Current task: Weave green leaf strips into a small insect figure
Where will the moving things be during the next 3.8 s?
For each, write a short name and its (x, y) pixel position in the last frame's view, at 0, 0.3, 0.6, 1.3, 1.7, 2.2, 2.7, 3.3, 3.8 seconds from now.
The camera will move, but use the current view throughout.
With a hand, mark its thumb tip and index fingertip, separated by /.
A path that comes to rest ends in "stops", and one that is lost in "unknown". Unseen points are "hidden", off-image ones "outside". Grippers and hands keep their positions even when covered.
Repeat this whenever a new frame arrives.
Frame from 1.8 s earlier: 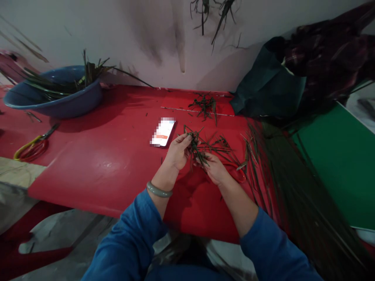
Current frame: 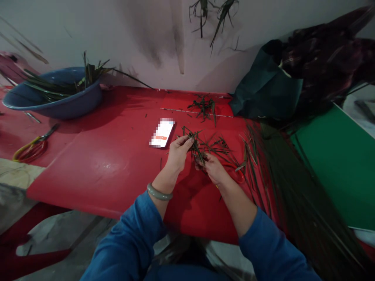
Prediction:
left hand: (195, 139)/(194, 139) (193, 138)/(193, 139) (193, 138)/(192, 138) (191, 137)/(190, 137) (193, 139)/(194, 136) (201, 148)/(199, 145) (197, 142)/(196, 143) (195, 141)/(194, 136) (194, 141)/(193, 136)

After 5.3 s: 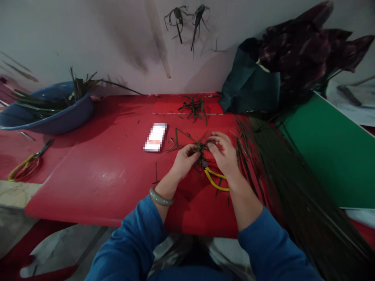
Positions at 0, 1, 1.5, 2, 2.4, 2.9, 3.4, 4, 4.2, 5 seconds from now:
right hand: (210, 144)/(209, 139) (205, 147)/(205, 147) (202, 149)/(201, 149) stops

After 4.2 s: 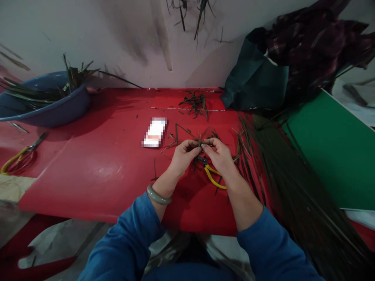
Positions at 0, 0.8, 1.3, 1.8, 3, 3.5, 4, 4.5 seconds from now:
left hand: (202, 149)/(199, 146) (201, 148)/(203, 149) (201, 147)/(200, 148) (201, 147)/(198, 148) (202, 153)/(203, 151) (203, 155)/(202, 154) (200, 154)/(200, 152) (202, 152)/(202, 149)

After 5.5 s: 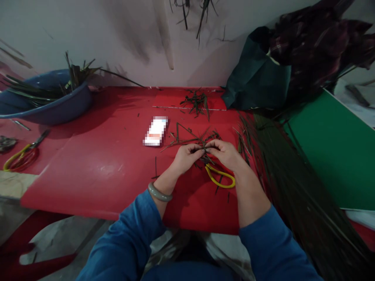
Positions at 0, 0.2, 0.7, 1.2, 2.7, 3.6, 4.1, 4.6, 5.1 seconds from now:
woven green leaf insect figure: (204, 149) (203, 148) (202, 148) (204, 149) (204, 147) (205, 149) (205, 149) (197, 143) (197, 142)
left hand: (204, 151)/(204, 152) (203, 150)/(204, 151) (202, 147)/(203, 147) (205, 153)/(205, 149) (205, 151)/(205, 148) (204, 152)/(206, 148) (203, 152)/(205, 148) (199, 145)/(197, 138) (197, 144)/(194, 142)
right hand: (206, 149)/(204, 149) (206, 149)/(203, 148) (205, 146)/(201, 143) (206, 148)/(204, 145) (207, 146)/(204, 144) (207, 150)/(207, 149) (206, 150)/(208, 149) (207, 142)/(207, 138) (201, 149)/(199, 143)

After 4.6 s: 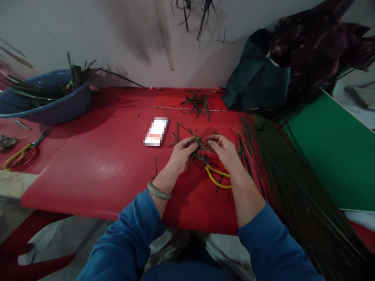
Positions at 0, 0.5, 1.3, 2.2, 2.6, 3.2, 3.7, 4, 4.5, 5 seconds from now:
left hand: (199, 145)/(197, 139) (198, 144)/(194, 142) (199, 145)/(197, 143) (202, 151)/(204, 143) (202, 152)/(203, 143) (202, 151)/(201, 145) (202, 153)/(203, 147) (202, 153)/(202, 147) (202, 151)/(201, 141) (202, 151)/(203, 143)
right hand: (208, 142)/(208, 139) (202, 150)/(200, 143) (202, 146)/(201, 146) (204, 145)/(203, 143) stops

